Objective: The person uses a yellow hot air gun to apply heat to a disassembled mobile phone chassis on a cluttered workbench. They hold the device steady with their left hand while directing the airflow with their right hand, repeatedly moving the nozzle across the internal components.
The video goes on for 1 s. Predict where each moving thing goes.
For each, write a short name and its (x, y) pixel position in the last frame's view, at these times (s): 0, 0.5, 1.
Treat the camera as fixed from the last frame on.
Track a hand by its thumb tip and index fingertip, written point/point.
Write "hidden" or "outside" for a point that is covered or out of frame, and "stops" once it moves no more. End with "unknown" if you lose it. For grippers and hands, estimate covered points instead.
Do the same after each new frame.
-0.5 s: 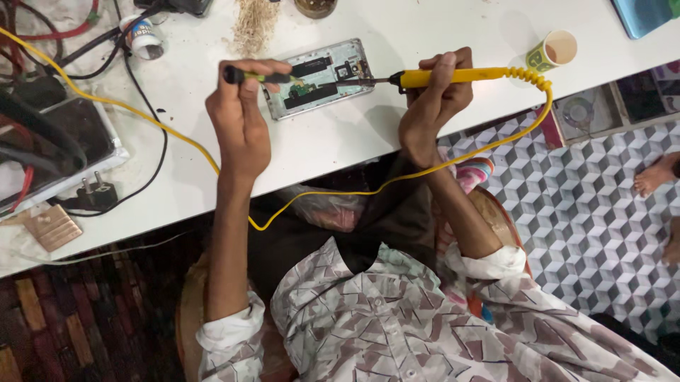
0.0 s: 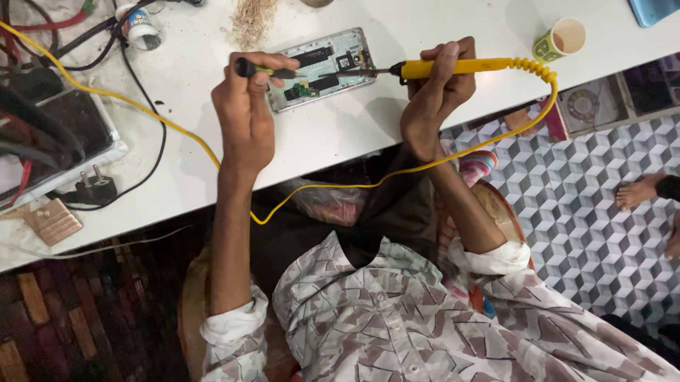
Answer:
right hand: (455, 47)/(432, 62) (447, 55)/(427, 69) (440, 51)/(421, 67)

